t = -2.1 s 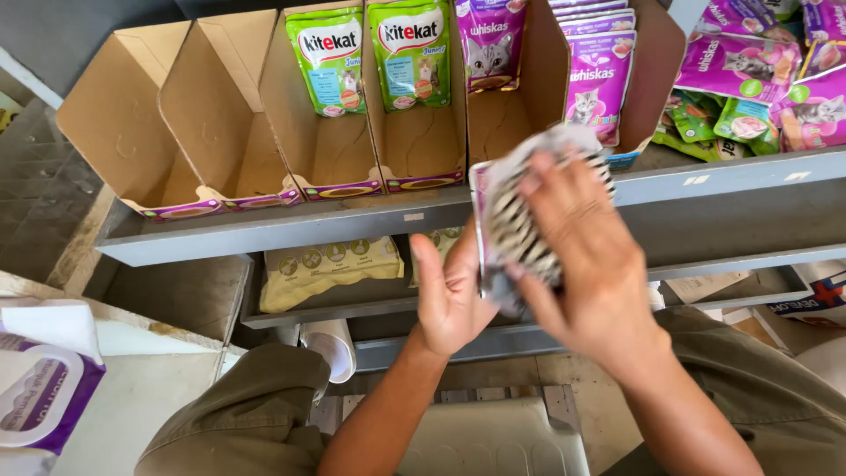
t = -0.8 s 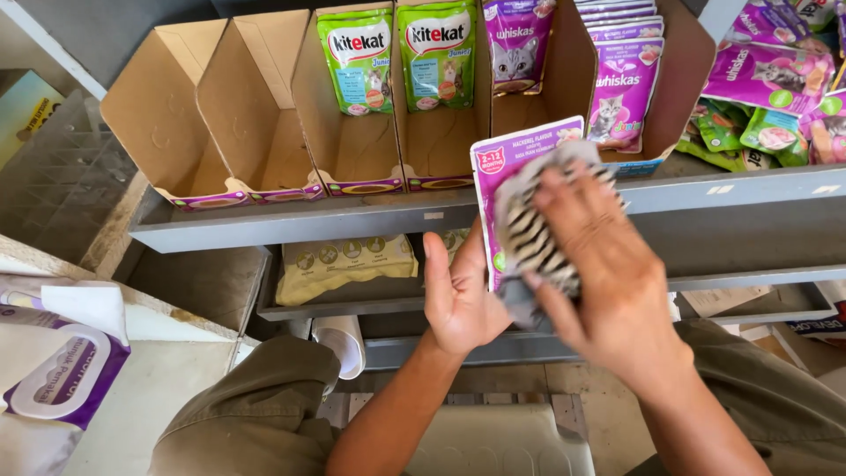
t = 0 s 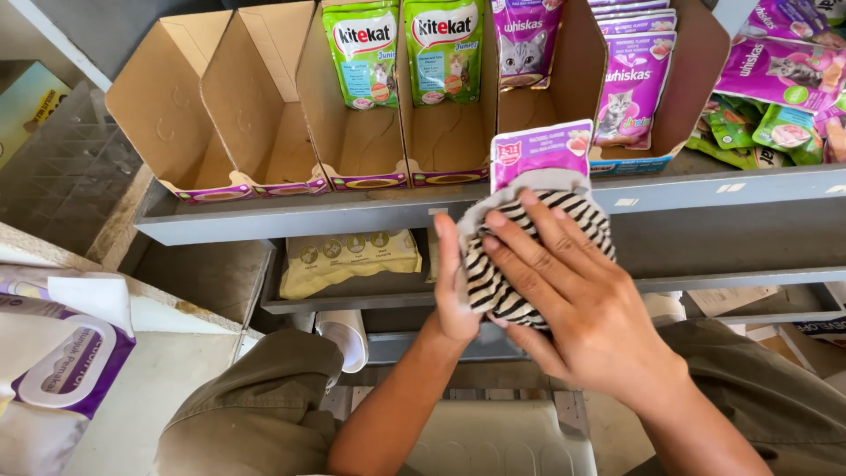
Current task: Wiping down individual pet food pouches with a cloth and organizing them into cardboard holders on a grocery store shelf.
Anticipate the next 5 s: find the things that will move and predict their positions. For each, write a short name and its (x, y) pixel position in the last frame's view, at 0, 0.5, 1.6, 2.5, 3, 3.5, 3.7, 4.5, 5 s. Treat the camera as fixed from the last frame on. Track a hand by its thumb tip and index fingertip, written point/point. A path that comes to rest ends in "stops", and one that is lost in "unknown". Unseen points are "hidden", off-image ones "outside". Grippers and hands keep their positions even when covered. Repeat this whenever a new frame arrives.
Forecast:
black-and-white striped cloth: (531, 251) (543, 231) (501, 277) (514, 270) (532, 255) (571, 214) (532, 227) (623, 222) (722, 214)
purple Whiskas kitten pouch: (542, 188) (514, 189) (474, 167) (471, 165) (469, 169) (482, 175) (537, 174) (561, 176) (514, 185)
left hand: (432, 226)/(511, 202) (417, 225)/(517, 171) (407, 214)/(473, 173) (434, 198)/(475, 160) (433, 204)/(468, 167) (449, 201)/(482, 160) (479, 219)/(528, 199) (527, 225)/(494, 141) (498, 209)/(514, 160)
right hand: (498, 320)/(493, 244) (526, 268)/(542, 191) (481, 349)/(466, 267) (485, 336)/(479, 254) (509, 302)/(511, 222) (556, 250)/(570, 182) (515, 293)/(517, 219) (587, 226)/(600, 225) (784, 258)/(793, 163)

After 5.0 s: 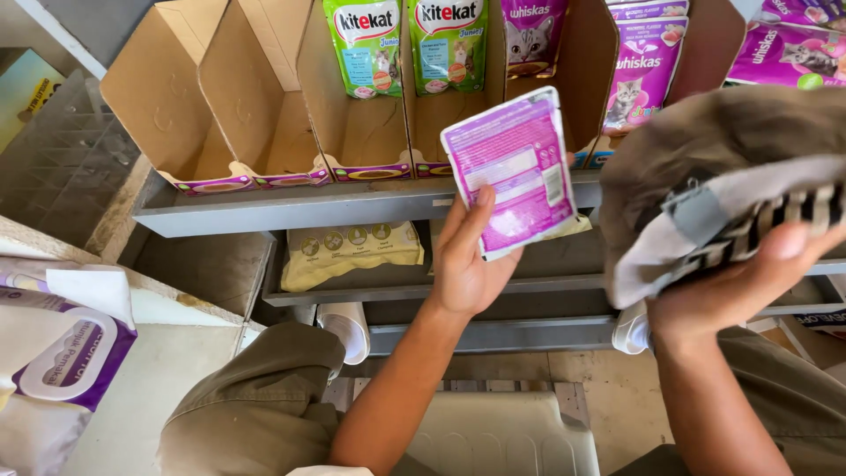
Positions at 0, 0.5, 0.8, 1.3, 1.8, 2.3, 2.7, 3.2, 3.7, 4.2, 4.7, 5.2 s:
black-and-white striped cloth: (720, 198) (539, 228) (535, 223) (576, 209) (541, 241) (555, 223) (527, 246) (542, 221) (531, 234) (540, 232) (540, 224) (515, 255)
purple Whiskas kitten pouch: (510, 173) (570, 178) (557, 175) (544, 218) (555, 184) (553, 192) (546, 186) (529, 185) (523, 177) (549, 180) (513, 181) (520, 173)
left hand: (495, 198)/(511, 148) (474, 232)/(517, 201) (455, 228)/(508, 198) (466, 231)/(558, 174) (462, 229)/(535, 199) (455, 218)/(548, 200) (449, 218)/(517, 197) (430, 212)/(526, 164) (420, 218)/(520, 171) (450, 211)/(531, 194) (425, 206)/(510, 153) (438, 202)/(508, 172)
right hand: (783, 241)/(792, 146) (514, 293)/(518, 209) (510, 291)/(512, 205) (561, 241)/(587, 156) (534, 285)/(540, 202) (534, 262)/(555, 180) (515, 306)/(510, 221) (535, 259)/(545, 181) (528, 268)/(538, 190) (514, 296)/(514, 209) (535, 268)/(545, 191) (504, 325)/(482, 247)

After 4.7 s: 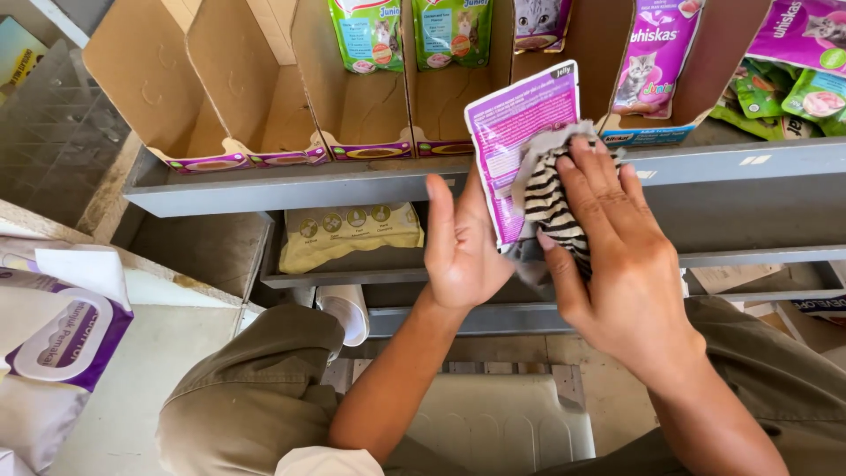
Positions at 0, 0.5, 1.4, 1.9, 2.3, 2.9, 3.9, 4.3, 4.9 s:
black-and-white striped cloth: (558, 198) (530, 231) (524, 236) (540, 211) (565, 186) (542, 204) (807, 164) (691, 166) (654, 176)
purple Whiskas kitten pouch: (529, 153) (538, 144) (485, 123) (483, 128) (473, 134) (558, 139) outside outside (688, 47)
left hand: (433, 178)/(526, 122) (448, 174)/(524, 142) (436, 170)/(459, 130) (438, 160)/(479, 115) (440, 158)/(480, 103) (449, 196)/(540, 170) outside outside outside
right hand: (550, 246)/(566, 162) (514, 305)/(495, 222) (507, 307)/(489, 223) (529, 277)/(516, 189) (560, 243)/(558, 159) (532, 269)/(524, 189) (789, 152)/(785, 122) (682, 191)/(715, 106) (652, 206)/(690, 116)

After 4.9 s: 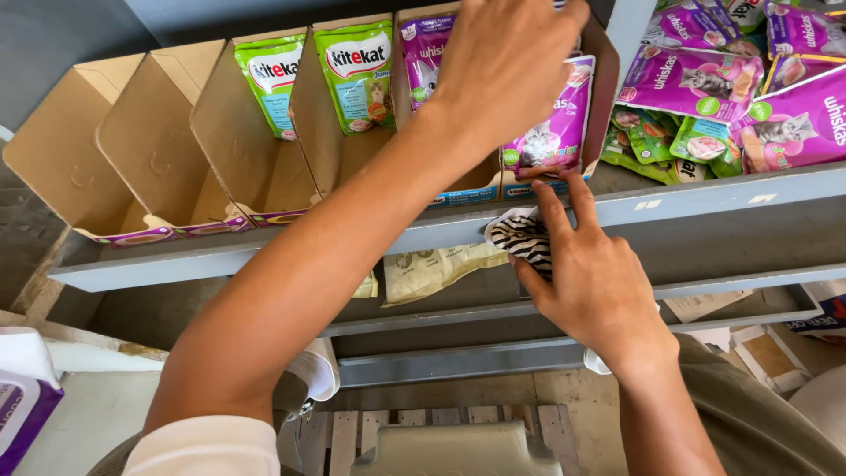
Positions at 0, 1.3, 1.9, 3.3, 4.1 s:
black-and-white striped cloth: (522, 238) (527, 256) (520, 254) (438, 276) (357, 280)
purple Whiskas kitten pouch: (549, 116) (522, 116) stops
purple Whiskas kitten pouch: (690, 82) (690, 88) (687, 99) (382, 213) (423, 222)
left hand: (548, 47)/(555, 30) (666, 77)/(725, 27) (667, 64)/(724, 47) (316, 249)/(352, 228) (300, 254)/(371, 209)
right hand: (525, 266)/(545, 181) (531, 276)/(560, 192) (525, 285)/(540, 197) (450, 237)/(452, 223) (337, 347)/(342, 302)

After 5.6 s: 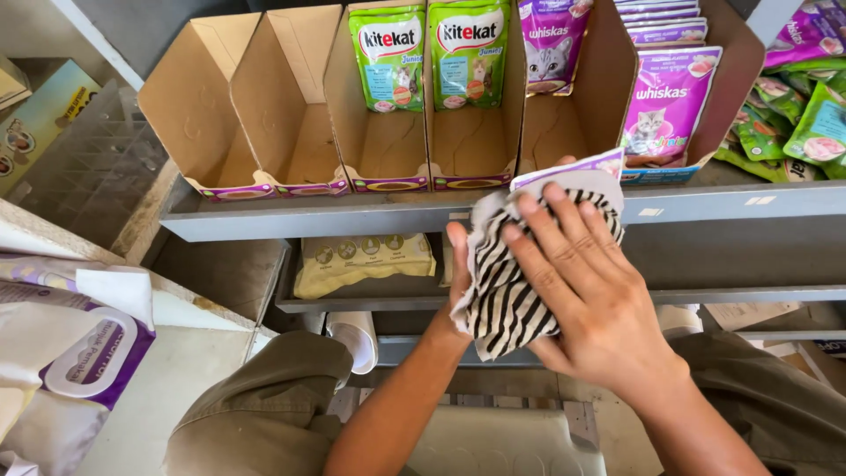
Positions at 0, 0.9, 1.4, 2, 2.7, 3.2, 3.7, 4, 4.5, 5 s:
black-and-white striped cloth: (529, 264) (522, 258) (550, 222) (563, 213) (533, 243) (560, 218) (523, 278) (523, 271) (555, 237) (536, 269)
purple Whiskas kitten pouch: (566, 205) (553, 200) (536, 196) (534, 220) (552, 218) (529, 217) (536, 197) (539, 196) (542, 211) (570, 205)
left hand: (450, 230)/(518, 219) (449, 218)/(538, 191) (490, 224)/(529, 193) (501, 225)/(532, 166) (474, 218)/(533, 177) (459, 224)/(529, 178) (439, 215)/(520, 206) (437, 212)/(528, 203) (440, 224)/(531, 193) (458, 232)/(538, 212)
right hand: (523, 318)/(511, 226) (534, 315)/(501, 225) (556, 280)/(561, 177) (562, 270)/(578, 168) (543, 294)/(534, 194) (557, 274)/(574, 173) (542, 331)/(516, 232) (543, 329)/(512, 231) (559, 290)/(563, 192) (556, 311)/(530, 227)

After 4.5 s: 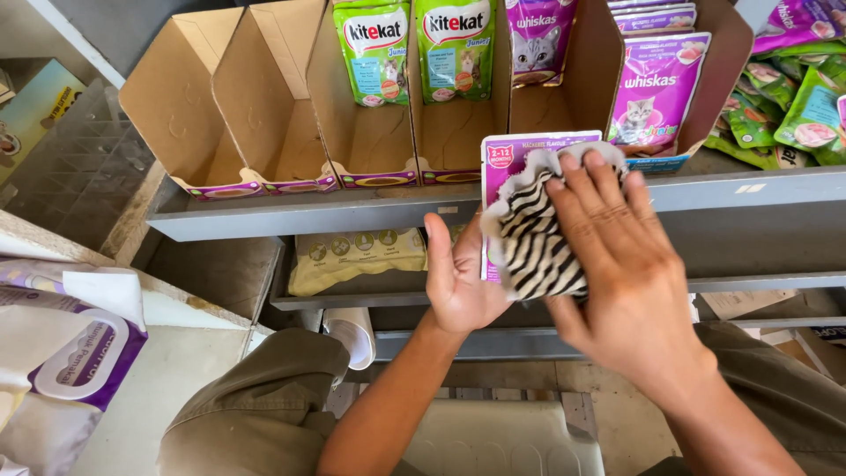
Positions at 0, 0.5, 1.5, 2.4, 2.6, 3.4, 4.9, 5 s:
black-and-white striped cloth: (549, 227) (529, 260) (539, 247) (535, 255) (538, 245) (552, 260) (553, 236) (524, 267)
purple Whiskas kitten pouch: (535, 201) (564, 194) (543, 189) (521, 183) (521, 190) (499, 182) (520, 166) (524, 165)
left hand: (432, 216)/(524, 182) (451, 223)/(531, 202) (439, 214)/(528, 204) (429, 208)/(511, 190) (429, 205)/(514, 183) (455, 188)/(525, 144) (432, 211)/(519, 187) (431, 207)/(516, 187)
right hand: (552, 281)/(555, 181) (550, 302)/(522, 217) (569, 287)/(531, 206) (546, 314)/(535, 211) (548, 296)/(537, 201) (583, 312)/(536, 227) (557, 296)/(546, 190) (539, 330)/(500, 235)

